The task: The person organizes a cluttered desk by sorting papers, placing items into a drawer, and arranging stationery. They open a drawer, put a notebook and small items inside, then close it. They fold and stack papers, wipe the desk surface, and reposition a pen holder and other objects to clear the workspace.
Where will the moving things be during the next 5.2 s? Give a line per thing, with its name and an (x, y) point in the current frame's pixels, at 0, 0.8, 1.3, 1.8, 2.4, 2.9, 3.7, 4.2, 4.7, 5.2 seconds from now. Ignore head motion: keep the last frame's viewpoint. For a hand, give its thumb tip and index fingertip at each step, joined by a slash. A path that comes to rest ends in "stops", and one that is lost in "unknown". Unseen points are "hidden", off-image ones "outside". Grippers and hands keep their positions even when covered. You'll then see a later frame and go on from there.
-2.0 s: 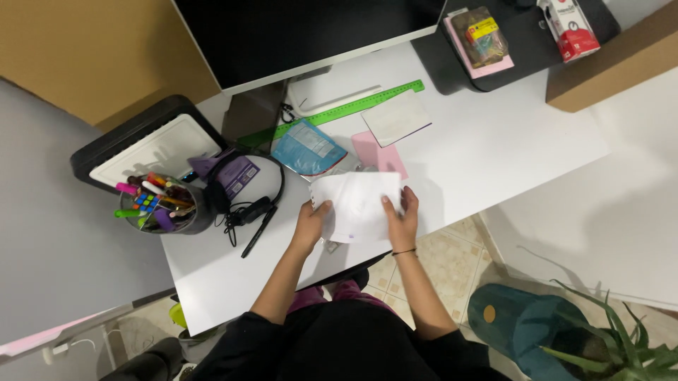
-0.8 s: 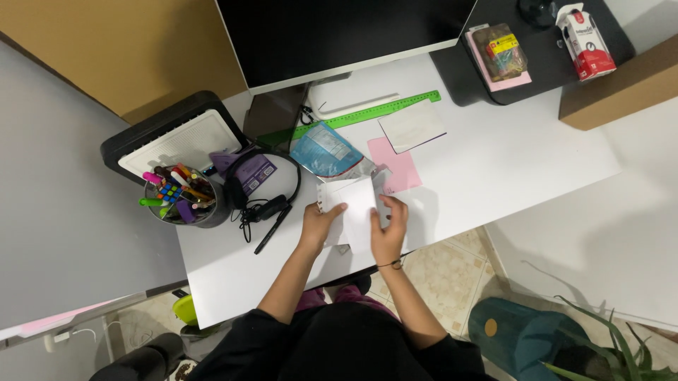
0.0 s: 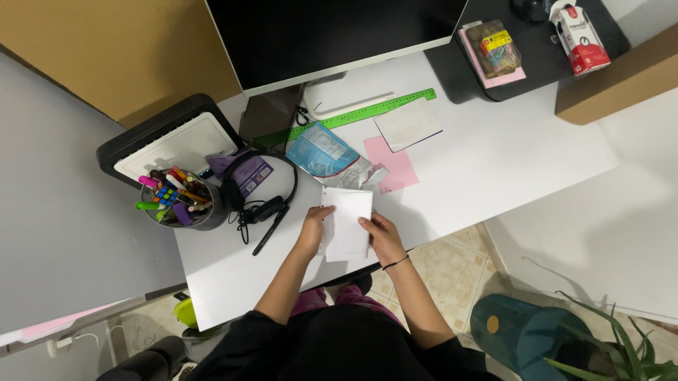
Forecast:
white notebook paper: (346, 223) (352, 217) (348, 216) (349, 228) (335, 248) (328, 247) (291, 217) (314, 214) (317, 226) (322, 232)
left hand: (336, 204)/(328, 205) (349, 205)/(345, 213) (340, 203)/(335, 218) (333, 212)/(321, 187) (328, 230)/(329, 228) (314, 225)/(317, 227) (257, 214)/(259, 208) (309, 215)/(300, 204) (306, 224)/(305, 216) (307, 225)/(310, 228)
right hand: (357, 218)/(358, 217) (368, 213)/(369, 213) (365, 214)/(366, 216) (364, 213)/(363, 214) (336, 224)/(339, 223) (323, 218)/(324, 219) (363, 182)/(360, 182) (330, 200)/(337, 198) (308, 216)/(315, 214) (316, 205)/(321, 210)

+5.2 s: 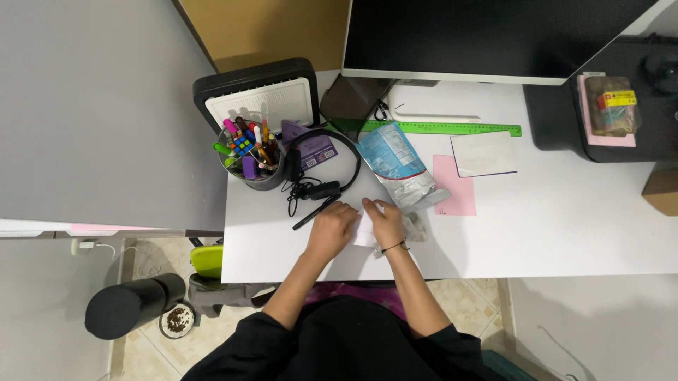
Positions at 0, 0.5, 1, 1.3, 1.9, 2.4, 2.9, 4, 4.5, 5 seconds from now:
white notebook paper: (363, 229) (364, 221) (357, 218) (360, 218) (370, 221) (429, 206) (437, 198) (416, 195) (417, 196) hidden
blue and silver pouch: (397, 165) (397, 165) (397, 165) (397, 165) (397, 165) (400, 161) (398, 153) stops
left hand: (354, 217)/(356, 221) (352, 219)/(358, 222) (342, 204)/(343, 200) (352, 205)/(362, 204) (358, 206)/(362, 201) (398, 204)/(405, 188) (418, 188)/(416, 172) (408, 179)/(407, 167) (415, 194)/(420, 180) (410, 186)/(414, 173)
right hand: (365, 201)/(366, 207) (366, 194)/(368, 205) (386, 193)/(379, 195) (368, 200)/(366, 201) (361, 221)/(368, 214) (431, 208)/(437, 207) (441, 200)/(445, 194) (419, 189)/(422, 183) (424, 185)/(426, 185) (433, 177)/(426, 179)

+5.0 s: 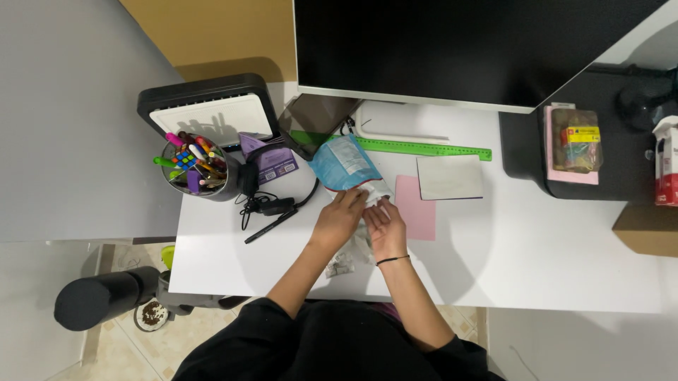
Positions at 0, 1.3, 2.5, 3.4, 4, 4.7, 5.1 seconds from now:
blue and silver pouch: (349, 170) (351, 176) (343, 181) (352, 184) (338, 178) stops
pink paper sheet: (416, 207) (416, 207) (416, 207) (390, 204) (385, 201) (352, 199) (360, 205)
left hand: (360, 208)/(366, 195) (342, 212)/(347, 198) (327, 213)/(334, 200) (340, 225)/(345, 207) (355, 225)/(352, 208) (333, 202)/(338, 199) (320, 199)/(323, 190)
right hand: (384, 201)/(379, 201) (375, 199)/(359, 204) (382, 209)/(386, 209) (380, 227)/(415, 202) (397, 215)/(402, 211) (382, 209)/(387, 201) (390, 210)/(393, 206)

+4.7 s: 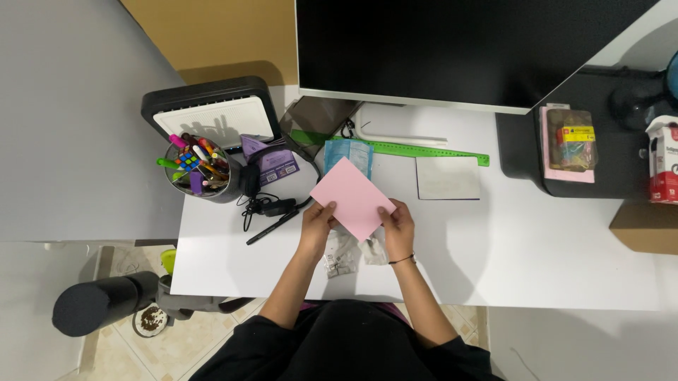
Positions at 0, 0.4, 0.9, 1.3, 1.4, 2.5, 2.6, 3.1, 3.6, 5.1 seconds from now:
pink paper sheet: (353, 198) (361, 204) (357, 223) (349, 213) (351, 216) (362, 217) (373, 207) (356, 210) (342, 212) (476, 217)
left hand: (334, 201)/(339, 199) (321, 198)/(324, 189) (341, 208)/(346, 196) (333, 201)/(337, 195) (336, 203)/(340, 195) (329, 204)/(329, 192) (319, 200)/(321, 191) (339, 211)/(337, 211) (346, 223)/(341, 220) (449, 213)/(451, 208)
right hand: (383, 208)/(387, 200) (391, 208)/(394, 205) (378, 217)/(378, 208) (402, 212)/(417, 199) (400, 207)/(401, 207) (386, 206)/(384, 205) (399, 202)/(397, 200) (380, 209)/(381, 206) (366, 209)/(367, 206) (486, 220)/(488, 219)

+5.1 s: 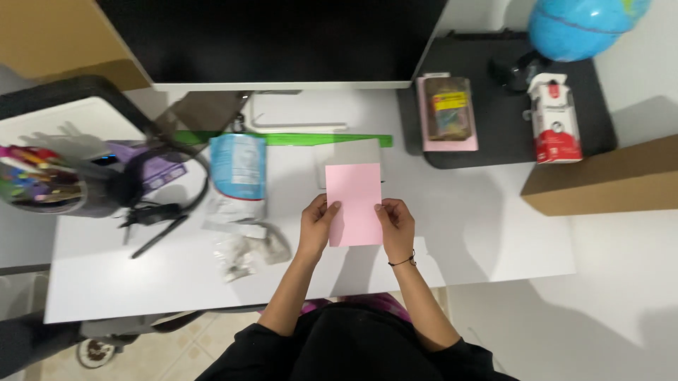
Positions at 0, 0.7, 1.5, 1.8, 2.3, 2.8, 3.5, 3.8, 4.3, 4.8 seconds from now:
pink paper sheet: (354, 204) (387, 161) (387, 132) (388, 131) (408, 122) (435, 114) (434, 97) (433, 111) stops
paper clip box with brown phone case: (448, 108) (448, 107) (444, 113) (450, 112) (480, 111) (473, 113) (458, 104) (456, 112) stops
left hand: (338, 203)/(341, 198) (369, 162)/(370, 154) (368, 135)/(366, 125) (365, 135)/(365, 125) (389, 122)/(381, 111) (431, 116)/(418, 101) (439, 111)/(414, 97) (406, 144)/(388, 124) (315, 206)/(318, 195) (201, 245)/(188, 232)
right hand: (377, 206)/(380, 205) (418, 133)/(476, 93) (423, 130)/(469, 100) (433, 125)/(473, 95) (468, 112)/(508, 96) (457, 112)/(498, 96) (444, 113)/(485, 97) (424, 148)/(444, 138) (341, 207)/(341, 201) (262, 259)/(274, 223)

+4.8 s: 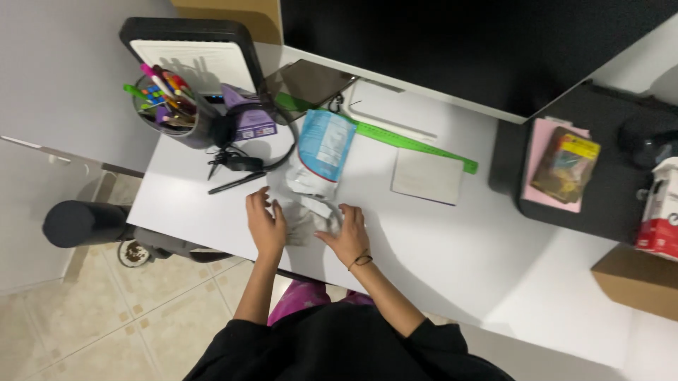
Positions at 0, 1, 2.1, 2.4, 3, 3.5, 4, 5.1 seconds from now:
crumpled white wipe: (327, 220) (366, 199) (364, 195) (369, 160) (354, 174) (376, 214) (415, 227) (364, 236)
left hand: (274, 203)/(268, 188) (268, 219)/(267, 194) stops
right hand: (318, 234)/(340, 206) (344, 223)/(360, 195) (325, 214)/(358, 193) (336, 174)/(366, 158) (322, 199)/(346, 173) (346, 234)/(368, 211) (369, 230)/(412, 220) (316, 254)/(355, 233)

